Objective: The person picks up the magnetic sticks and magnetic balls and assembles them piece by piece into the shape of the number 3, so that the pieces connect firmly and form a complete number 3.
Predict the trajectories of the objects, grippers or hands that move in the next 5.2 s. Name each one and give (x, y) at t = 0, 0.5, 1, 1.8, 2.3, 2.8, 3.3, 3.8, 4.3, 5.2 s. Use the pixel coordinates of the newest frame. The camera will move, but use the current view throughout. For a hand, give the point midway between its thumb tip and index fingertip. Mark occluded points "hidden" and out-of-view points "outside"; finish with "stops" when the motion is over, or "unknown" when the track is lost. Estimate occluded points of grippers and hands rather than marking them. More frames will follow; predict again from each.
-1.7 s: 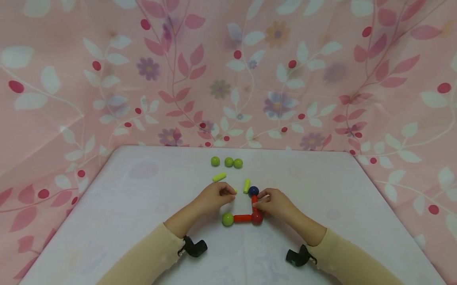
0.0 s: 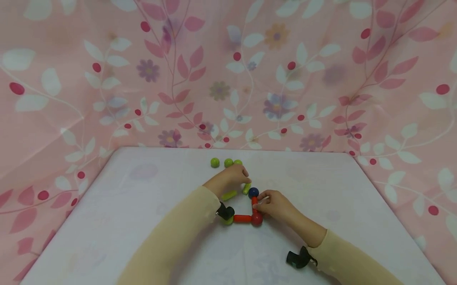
lime green magnetic stick: (246, 188) (246, 189) (246, 188) (249, 176) (251, 180) stops
left hand: (248, 181) (248, 184) (246, 183) (249, 173) (251, 177) (251, 179) (251, 180) (251, 180) (250, 180) (240, 168)

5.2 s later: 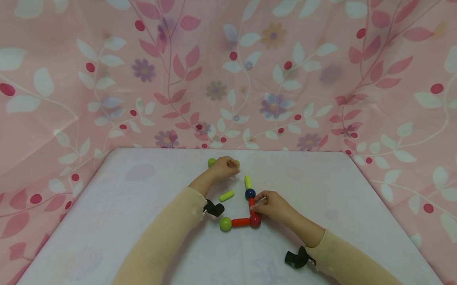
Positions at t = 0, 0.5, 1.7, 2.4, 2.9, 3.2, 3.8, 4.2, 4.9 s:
green magnetic ball: (236, 164) (236, 164) (236, 164) (237, 165) (241, 166) (243, 168) (244, 171) stops
right hand: (251, 207) (252, 207) (249, 194) stops

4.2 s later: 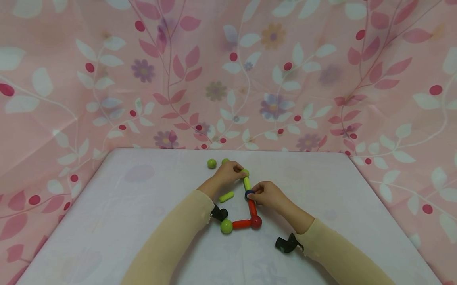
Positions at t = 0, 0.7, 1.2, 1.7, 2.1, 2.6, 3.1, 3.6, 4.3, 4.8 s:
lime green magnetic stick: (226, 196) (226, 196) (226, 196) (226, 196) (226, 196) (226, 196) (226, 196) (229, 195) (229, 191) (231, 183)
left hand: (244, 172) (243, 173) (244, 172) (243, 173) (240, 175) (233, 183) (229, 192) (227, 198) (227, 193) (229, 185)
right hand: (249, 197) (249, 196) (249, 196) (249, 196) (249, 197) (249, 196) (249, 196) (250, 196) (251, 191) (251, 178)

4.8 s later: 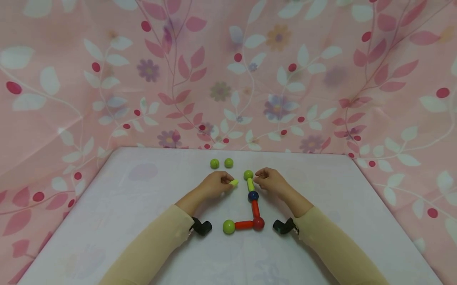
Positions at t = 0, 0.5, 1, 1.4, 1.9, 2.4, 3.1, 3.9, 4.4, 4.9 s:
lime green magnetic stick: (233, 184) (235, 175) stops
left hand: (232, 185) (235, 177) (236, 176) (237, 176) (237, 176) (236, 176) (231, 171) (228, 161) (231, 162) (231, 164)

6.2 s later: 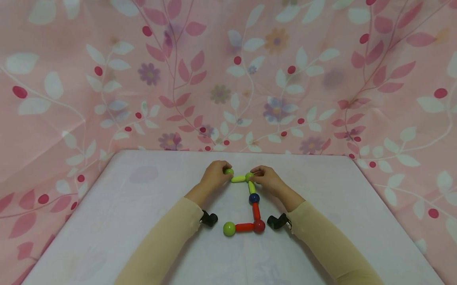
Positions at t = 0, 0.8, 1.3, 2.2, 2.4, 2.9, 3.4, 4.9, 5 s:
green magnetic ball: (215, 164) (215, 164) (215, 164) (215, 164) (215, 164) (215, 164) (218, 166) (226, 170) (226, 170)
left hand: (230, 172) (227, 176) (228, 177) (228, 177) (227, 177) (219, 175) (212, 173) (210, 177) (210, 179)

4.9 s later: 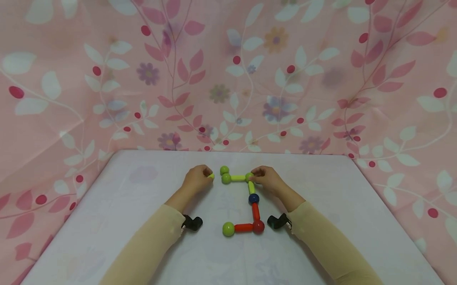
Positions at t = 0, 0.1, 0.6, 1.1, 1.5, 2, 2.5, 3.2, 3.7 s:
lime green magnetic stick: (211, 177) (210, 179) (212, 186) (221, 193) (226, 197) (230, 199) (235, 200) (240, 199) (244, 200)
left hand: (210, 177) (209, 179) (211, 187) (220, 195) (225, 199) (229, 201) (234, 201) (240, 201) (242, 201)
right hand: (249, 176) (249, 176) (250, 177) (254, 188) (254, 194) (253, 198) stops

